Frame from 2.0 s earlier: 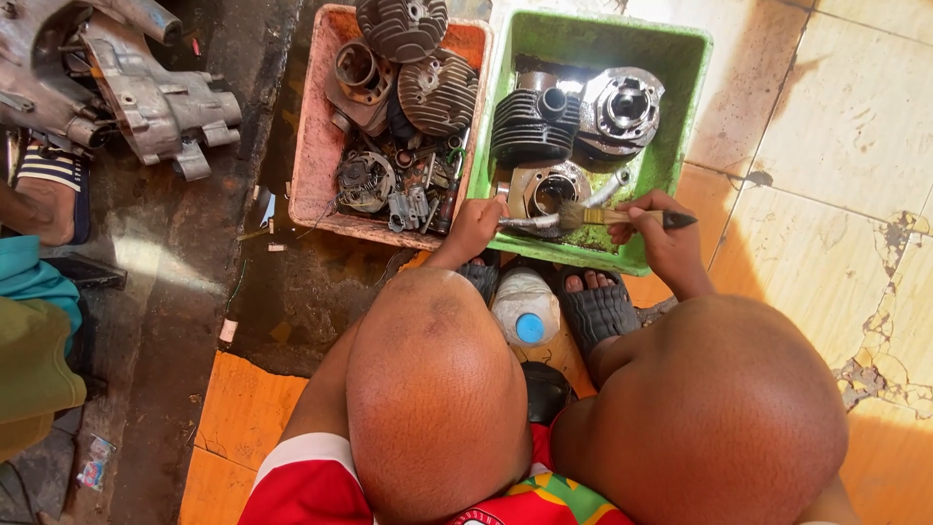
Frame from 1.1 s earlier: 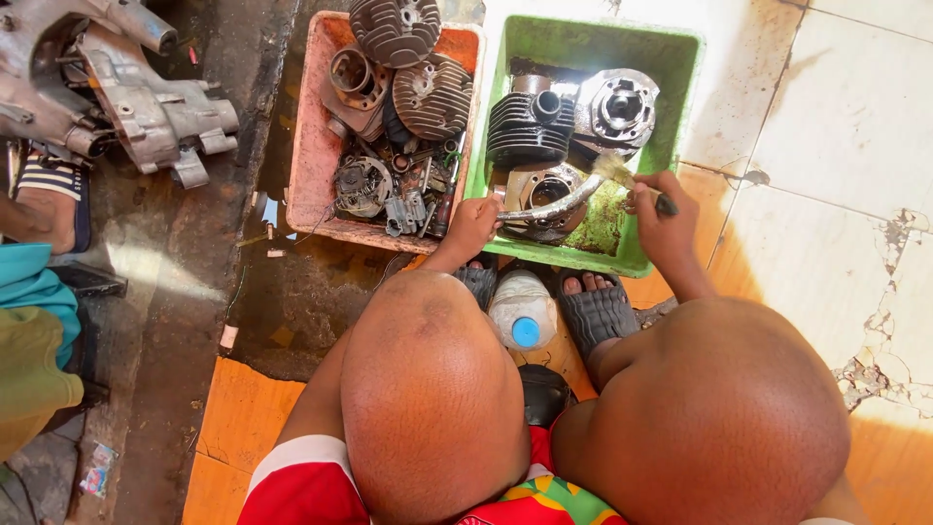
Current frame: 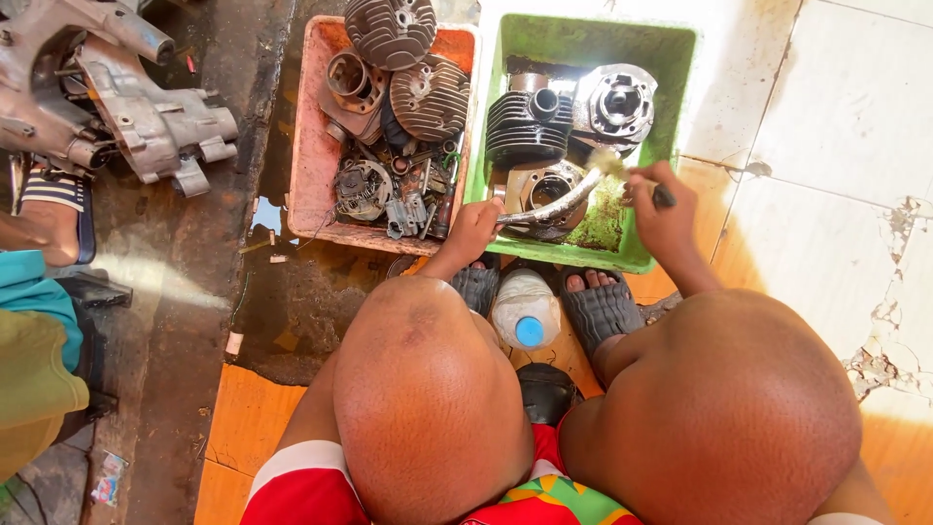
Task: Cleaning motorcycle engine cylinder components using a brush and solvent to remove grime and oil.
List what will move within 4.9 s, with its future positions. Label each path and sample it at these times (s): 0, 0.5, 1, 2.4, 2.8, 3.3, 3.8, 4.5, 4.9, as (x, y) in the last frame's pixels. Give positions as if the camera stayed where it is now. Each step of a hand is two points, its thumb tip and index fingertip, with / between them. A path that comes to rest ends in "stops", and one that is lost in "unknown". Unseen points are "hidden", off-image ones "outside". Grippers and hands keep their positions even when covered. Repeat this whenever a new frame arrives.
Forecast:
wooden paintbrush with black handle tip: (633, 178) (626, 184) (596, 201) (586, 207) (617, 179) (553, 225) (541, 224) (543, 236) (560, 218)
curved metal kick-start lever: (560, 206) (558, 207) (557, 193) (546, 185) (552, 189) (550, 191) stops
left hand: (499, 200)/(501, 230) (499, 207)/(488, 234) (513, 228)/(492, 233) (511, 228)/(489, 233) (499, 220)/(485, 230) (499, 219)/(503, 218) (483, 206)/(503, 208) (489, 214)/(504, 205) (504, 231)/(509, 205)
right hand: (632, 177)/(624, 172) (633, 182)/(623, 178) (590, 210)/(587, 197) (581, 215)/(579, 202) (616, 183)/(616, 173) (550, 225)/(542, 219) (545, 230)/(535, 221) (537, 239)/(530, 233) (558, 220)/(554, 214)

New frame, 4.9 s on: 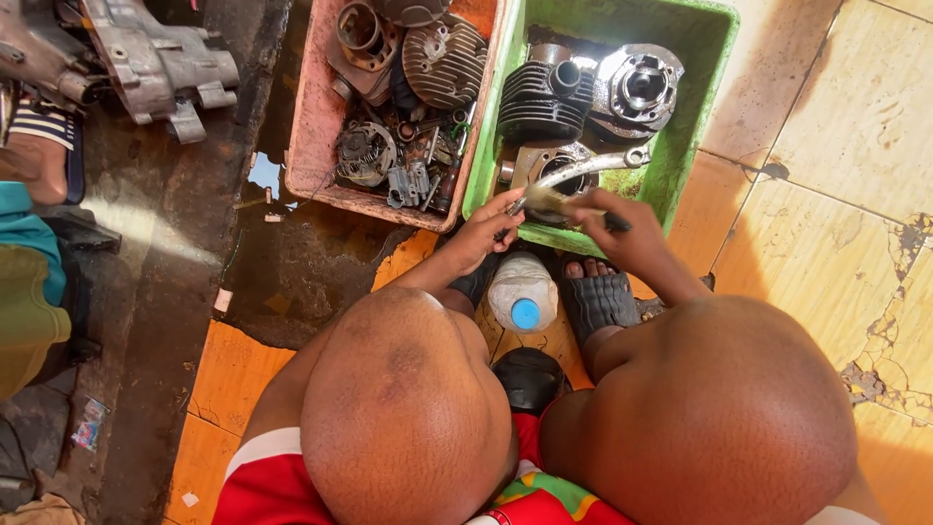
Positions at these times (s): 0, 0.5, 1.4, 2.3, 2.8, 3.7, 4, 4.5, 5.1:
wooden paintbrush with black handle tip: (576, 210) (647, 189) (647, 177) (517, 210) (500, 195) (643, 159) (580, 183) (534, 214) (604, 169)
curved metal kick-start lever: (561, 175) (557, 179) (555, 169) (569, 167) (573, 162) (551, 174) (548, 174) (544, 175) (543, 158)
left hand: (515, 217)/(522, 190) (511, 204)/(524, 210) (498, 201)/(509, 204) (500, 189)/(516, 209) (490, 182)/(517, 213) (504, 209)/(520, 197) (500, 212)/(518, 200) (499, 191)/(511, 204) (498, 191)/(512, 202)
right hand: (573, 211)/(570, 204) (650, 186)/(645, 181) (652, 176)/(648, 168) (516, 205)/(517, 212) (486, 189)/(508, 188) (644, 153)/(645, 152) (577, 176)/(574, 176) (531, 209)/(529, 220) (590, 168)/(593, 163)

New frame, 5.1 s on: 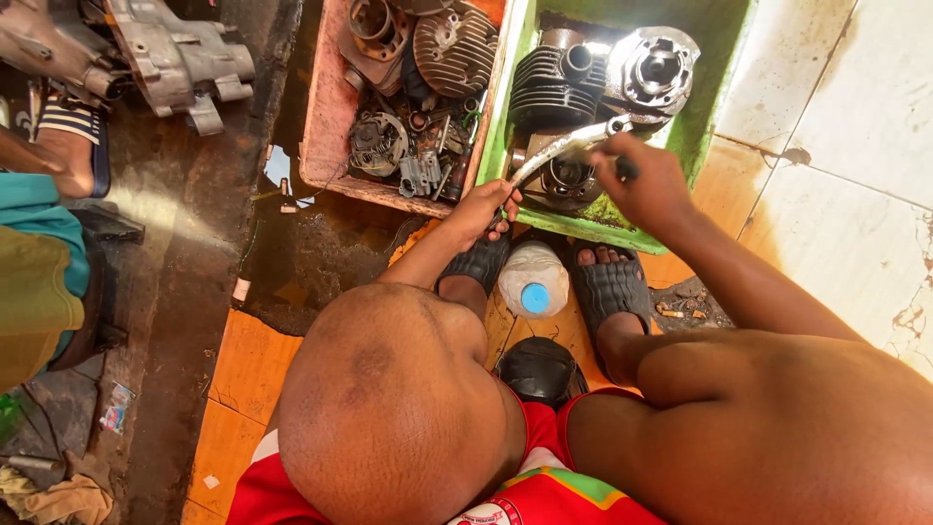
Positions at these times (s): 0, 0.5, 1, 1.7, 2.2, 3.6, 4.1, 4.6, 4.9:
wooden paintbrush with black handle tip: (611, 159) (619, 147) (563, 179) (543, 211) (547, 203) (610, 154) (540, 214) (600, 153) (594, 157)
curved metal kick-start lever: (550, 150) (548, 150) (550, 142) (550, 146) (547, 148) (547, 167) (558, 168) (551, 177) (547, 182)
left hand: (504, 185)/(518, 196) (510, 190)/(516, 197) (499, 180)/(519, 190) (506, 183)/(515, 195) (503, 185)/(514, 192) (503, 200)/(507, 213) (499, 177)/(519, 216) stops
right hand: (597, 159)/(600, 153) (614, 152)/(617, 145) (563, 193)/(565, 180) (539, 210)/(538, 214) (542, 200)/(540, 198) (607, 160)/(607, 153) (536, 225)/(537, 217) (600, 163)/(604, 156) (593, 169)/(595, 161)

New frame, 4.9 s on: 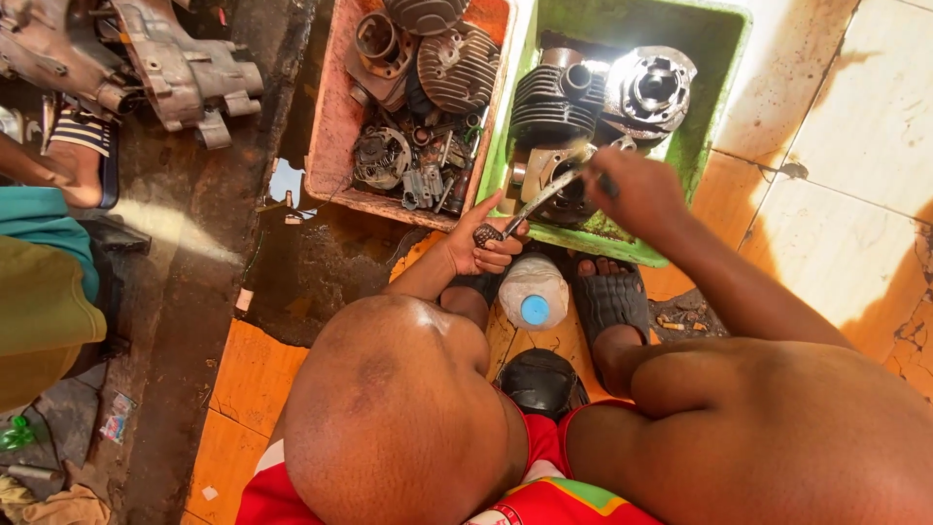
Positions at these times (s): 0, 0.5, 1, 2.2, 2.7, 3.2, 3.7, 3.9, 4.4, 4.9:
wooden paintbrush with black handle tip: (593, 169) (573, 206) (647, 150) (907, 94) (924, 214) (828, 240) (773, 308) (769, 304) (778, 359) (841, 221)
curved metal kick-start lever: (547, 193) (558, 184) (555, 184) (636, 86) (694, 45) (653, 23) (643, 51) (656, 67) (655, 120) (666, 90)
left hand: (497, 188)/(519, 228) (499, 190)/(518, 228) (507, 201)/(513, 226) (584, 125)/(556, 168) (657, 93)/(687, 107) (614, 66)/(647, 119) (599, 136)/(615, 178) (597, 151)/(621, 201) (566, 137)/(610, 233) (581, 190)/(592, 235)
right hand: (592, 181)/(594, 173) (572, 207)/(572, 203) (642, 146)/(648, 147) (932, 79)/(896, 69) outside/(896, 156) (705, 209)/(705, 184) (632, 292)/(612, 270) (631, 284)/(617, 259) (654, 326)/(661, 310) (736, 177)/(750, 180)

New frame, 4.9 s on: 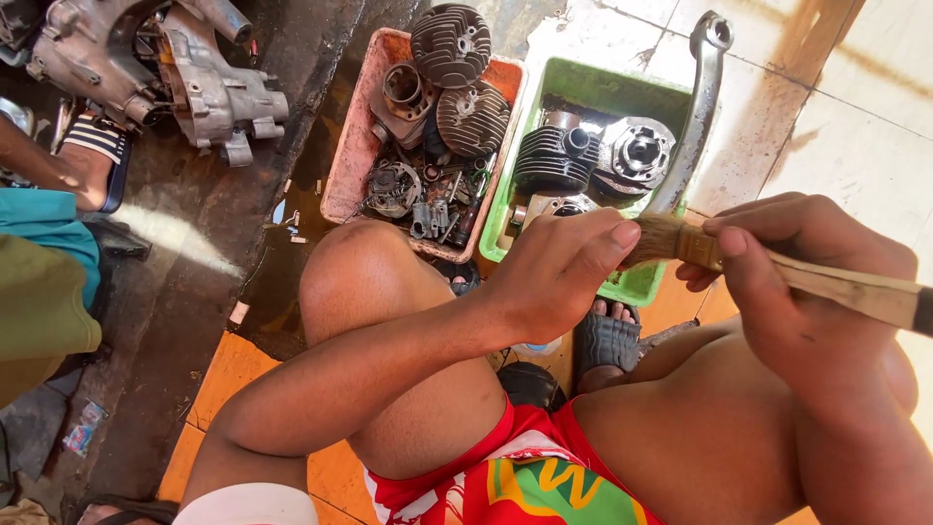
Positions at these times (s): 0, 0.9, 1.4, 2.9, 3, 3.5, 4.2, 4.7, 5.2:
wooden paintbrush with black handle tip: (787, 271) (911, 122) (870, 150) (809, 186) (929, 190) (914, 164) (801, 68) (716, 157) (681, 211)
curved metal kick-start lever: (681, 172) (708, 209) (688, 206) (657, 200) (685, 172) (677, 165) (595, 176) (578, 193) (575, 185)
left hand: (621, 232)/(613, 269) (616, 293)/(588, 309) (608, 283)/(590, 300) (596, 201)/(549, 187) (598, 190)/(544, 194) (611, 213)/(592, 256) (590, 138)/(584, 209) (570, 146)/(574, 212) (544, 154)/(573, 215)
right hand: (719, 236)/(728, 239) (877, 85)/(897, 101) (813, 122)/(826, 147) (742, 172)/(727, 146) (881, 155)/(839, 136) (854, 139)/(833, 112) (742, 40)/(735, 28) (632, 162)/(636, 122) (611, 228)/(592, 201)

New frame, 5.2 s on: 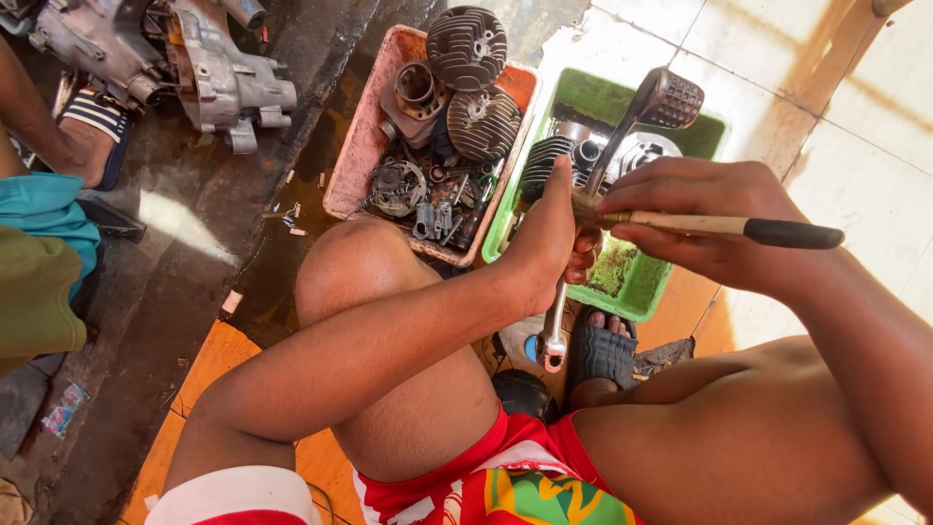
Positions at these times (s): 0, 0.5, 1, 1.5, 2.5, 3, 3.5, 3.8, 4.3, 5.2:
wooden paintbrush with black handle tip: (700, 223) (709, 210) (797, 146) (746, 166) (737, 153) (706, 153) (744, 115) (741, 124) (690, 181) (675, 238)
curved metal kick-start lever: (589, 193) (587, 195) (576, 185) (577, 203) (571, 230) (568, 233) (576, 229) (583, 235) (585, 249) (577, 219)
left hand: (558, 160)/(586, 223) (558, 153)/(598, 228) (562, 163)/(570, 224) (569, 179)/(578, 230) (563, 199)/(572, 247) (561, 205)/(570, 249) (574, 207)/(579, 251) (582, 217)/(581, 258) (588, 217)/(601, 250) (567, 178)/(599, 214)
right hand: (627, 238)/(610, 210) (644, 193)/(623, 169) (707, 108)/(716, 116) (644, 148)/(642, 137) (661, 137)/(661, 137) (638, 150)/(643, 147) (684, 109)/(684, 103) (683, 114)/(688, 116) (620, 199)/(615, 192) (609, 247)/(601, 232)

